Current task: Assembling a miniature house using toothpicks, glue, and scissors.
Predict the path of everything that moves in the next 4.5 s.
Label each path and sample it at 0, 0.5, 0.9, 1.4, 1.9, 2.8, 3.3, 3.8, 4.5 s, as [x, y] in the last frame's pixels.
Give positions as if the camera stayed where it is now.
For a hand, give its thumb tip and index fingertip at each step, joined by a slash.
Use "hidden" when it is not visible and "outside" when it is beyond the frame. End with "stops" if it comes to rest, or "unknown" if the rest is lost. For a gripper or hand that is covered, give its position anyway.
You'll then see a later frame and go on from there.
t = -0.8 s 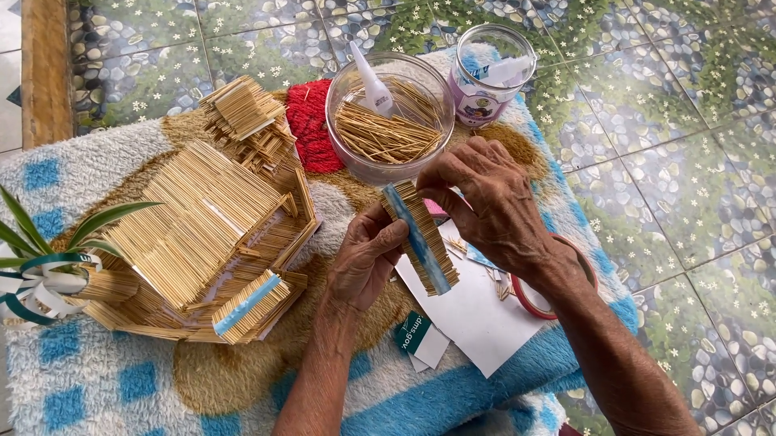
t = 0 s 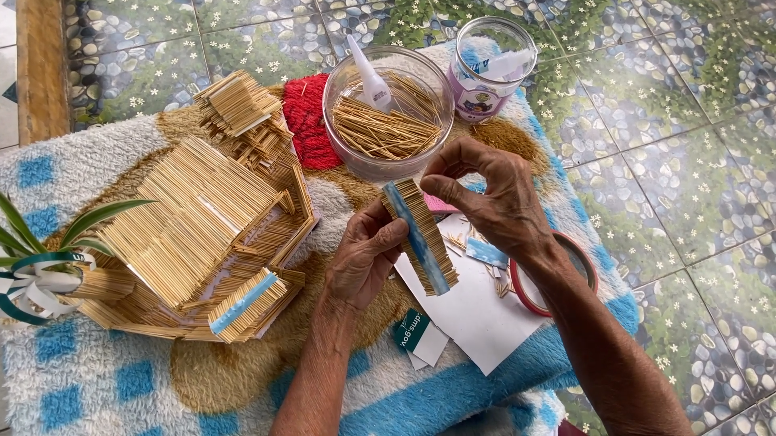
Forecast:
toothpick panel with blue strip: [420, 236] [422, 239] [421, 236] [416, 226] [400, 205] [411, 208] [414, 212] [421, 215] [424, 219]
left hand: [410, 216]/[413, 195] [412, 219]/[418, 195] [408, 218]/[415, 191] [398, 209]/[400, 180] [383, 208]/[370, 172] [387, 204]/[381, 167] [399, 214]/[393, 181] [399, 204]/[398, 196] [407, 195]/[399, 197]
right hand: [418, 178]/[424, 175] [410, 197]/[419, 168] [403, 193]/[413, 165] [406, 180]/[405, 160] [407, 207]/[411, 157] [414, 209]/[409, 159] [416, 204]/[408, 161] [414, 207]/[407, 161] [416, 195]/[405, 157]

